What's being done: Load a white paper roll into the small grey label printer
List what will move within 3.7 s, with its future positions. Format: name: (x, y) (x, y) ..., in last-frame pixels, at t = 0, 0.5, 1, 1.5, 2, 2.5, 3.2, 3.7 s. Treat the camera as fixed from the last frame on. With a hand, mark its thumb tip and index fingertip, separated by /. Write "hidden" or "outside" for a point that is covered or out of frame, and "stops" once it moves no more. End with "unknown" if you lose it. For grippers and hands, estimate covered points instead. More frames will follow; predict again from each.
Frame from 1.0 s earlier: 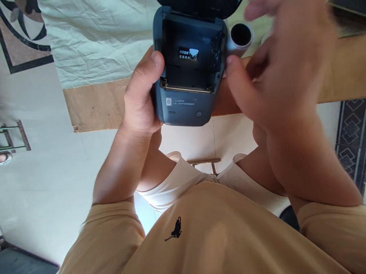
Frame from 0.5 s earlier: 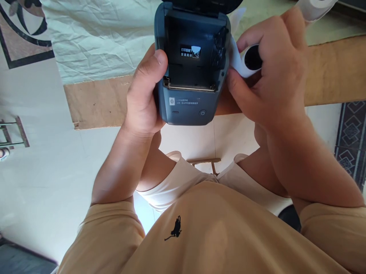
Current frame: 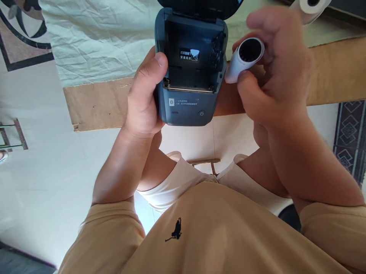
small white paper roll with black core: (245, 59) (239, 62) (215, 65) hidden hidden hidden (190, 107) (192, 104)
left hand: (129, 36)/(191, 47) (121, 37)/(191, 48) (136, 39)/(187, 56) (138, 44)/(181, 66) (199, 96)/(193, 35) (193, 96)/(185, 37) unknown
right hand: (240, 79)/(233, 35) (231, 83)/(225, 40) unknown

